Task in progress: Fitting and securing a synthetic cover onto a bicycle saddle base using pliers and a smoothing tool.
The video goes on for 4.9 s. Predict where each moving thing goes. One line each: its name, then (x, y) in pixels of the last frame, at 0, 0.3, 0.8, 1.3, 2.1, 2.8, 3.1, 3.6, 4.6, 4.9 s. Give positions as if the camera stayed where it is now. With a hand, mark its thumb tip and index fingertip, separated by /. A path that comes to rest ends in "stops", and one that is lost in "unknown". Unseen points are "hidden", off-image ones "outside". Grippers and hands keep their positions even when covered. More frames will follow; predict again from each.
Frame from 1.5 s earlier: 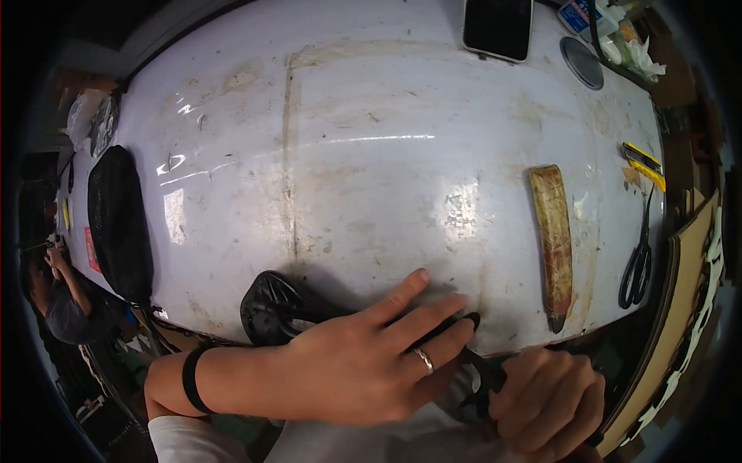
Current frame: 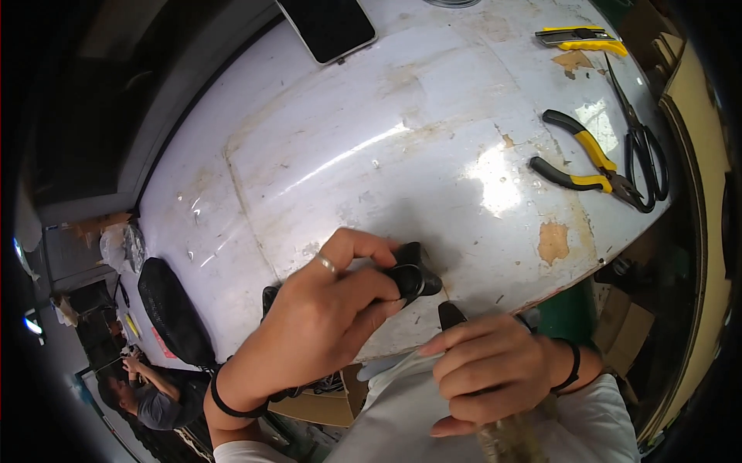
black bicycle saddle: (348, 295) (352, 292) (337, 309) (351, 311) (346, 318) (350, 314) (332, 314) stops
tape-wrapped smoothing tool: (493, 399) (442, 412) (440, 407) (447, 396) (443, 400) (433, 420) (526, 398) (532, 387) (460, 399) (468, 401)
left hand: (391, 306)/(387, 299) (385, 299)/(384, 287) (392, 313)/(398, 306) (345, 320)/(341, 296) (348, 331)/(338, 299) (344, 325)/(335, 299) (395, 329)/(397, 310) (399, 321)/(403, 319) (392, 325)/(399, 307) (393, 322)/(408, 292)
right hand: (436, 428)/(464, 402) (394, 445)/(420, 417) (392, 429)/(426, 408) (405, 427)/(437, 408) (408, 427)/(429, 412) (395, 444)/(415, 423) (473, 406)/(498, 388) (464, 411)/(497, 384) (388, 418)/(412, 412) (407, 414)/(437, 398)

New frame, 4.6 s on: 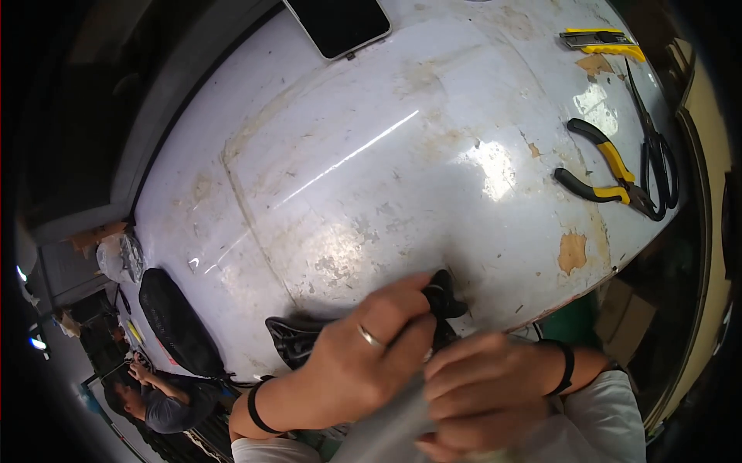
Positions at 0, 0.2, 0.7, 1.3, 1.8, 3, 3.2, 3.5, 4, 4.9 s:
black bicycle saddle: (354, 330) (355, 328) (356, 337) (380, 322) (355, 335) (378, 323) (372, 323) (352, 343) (349, 327) (346, 323)
tape-wrapped smoothing tool: (487, 411) (495, 413) (509, 411) (440, 417) (547, 364) (452, 409) (460, 408) (530, 404) (533, 415) (468, 411)
left hand: (414, 337)/(423, 321) (414, 333)/(433, 306) (423, 323)/(427, 323) (423, 321)/(420, 316) (427, 343)/(430, 341) (426, 317)/(416, 325) (430, 324)/(421, 331) (426, 342)/(423, 351) (419, 345)/(421, 336) (421, 332)/(419, 335)
right hand: (416, 432)/(441, 426) (437, 428)/(466, 412) (456, 447)/(489, 418) (394, 444)/(428, 438) (475, 428)/(502, 394) (412, 453)/(453, 439) (419, 452)/(460, 436) (461, 448)/(491, 416) (493, 461)/(514, 429) (440, 447)/(464, 426)

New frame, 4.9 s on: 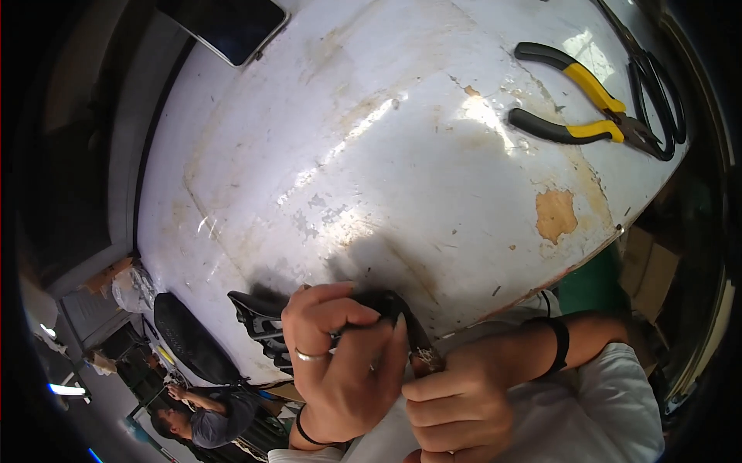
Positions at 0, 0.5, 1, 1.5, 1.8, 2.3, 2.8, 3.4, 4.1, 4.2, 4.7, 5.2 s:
black bicycle saddle: (307, 326) (301, 333) (294, 321) (295, 322) (297, 318) (293, 322) (284, 305) (284, 314) (288, 309) (290, 302) (295, 282) (280, 294)
tape-wrapped smoothing tool: (446, 411) (496, 415) (516, 401) (468, 399) (456, 411) (469, 432) (490, 414) (491, 399) (449, 421) (440, 421) (439, 419) (515, 413)
left hand: (391, 326)/(383, 332) (405, 345)/(397, 346) (401, 327)/(380, 316) (384, 327)/(376, 340) (386, 331)/(379, 348) (396, 349)/(391, 355) (392, 342)/(385, 333) (389, 339)/(372, 349) (398, 352)/(391, 359) (402, 354)/(393, 362) (402, 352)/(400, 356) (401, 344)/(382, 341)
right hand: (415, 450)/(443, 427) (385, 460)/(423, 430) (461, 458)/(498, 421) (417, 455)/(454, 429) outside/(464, 444) (400, 453)/(447, 420) outside/(490, 430) outside/(497, 423) outside/(457, 451) outside/(449, 455) outside/(442, 443) outside/(505, 441)

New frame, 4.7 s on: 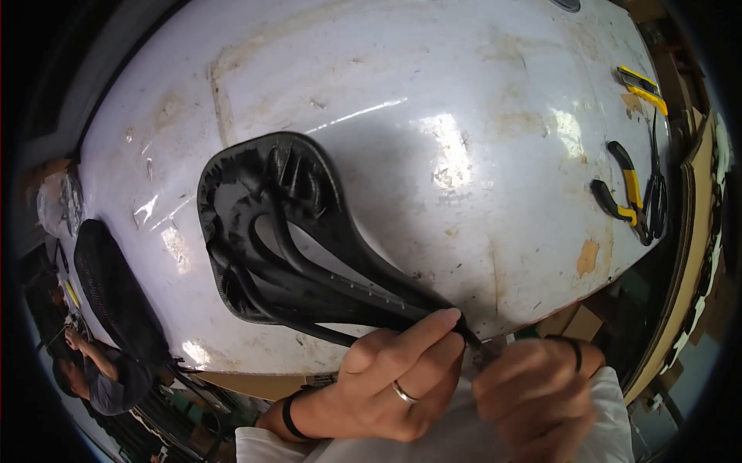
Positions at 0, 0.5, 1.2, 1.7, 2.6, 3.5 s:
black bicycle saddle: (311, 257) (320, 271) (335, 329) (326, 337) (338, 347) (337, 344)
yellow and black pliers: (624, 197) (624, 197) (618, 190) (522, 389) (468, 417) (470, 413)
tape-wrapped smoothing tool: (527, 405) (553, 399) (512, 196) stops
left hand: (438, 354)/(443, 358) (432, 346)/(435, 341) (434, 319)/(410, 292) (438, 321)/(419, 307) (432, 333)/(426, 319) (422, 334)/(424, 325)
right hand: outside/(523, 428) (567, 451)/(558, 418) (590, 198)/(621, 174) (492, 449)/(492, 440) outside outside

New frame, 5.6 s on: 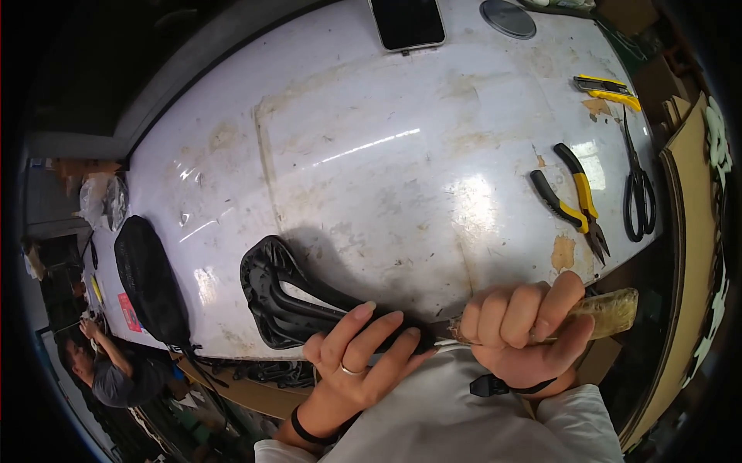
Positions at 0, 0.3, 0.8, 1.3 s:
tape-wrapped smoothing tool: (551, 321) (535, 342) (499, 372) (557, 296)
right hand: (593, 327)/(539, 325) (561, 386)/(511, 357) (444, 400)/(455, 375) (597, 295)/(517, 313)

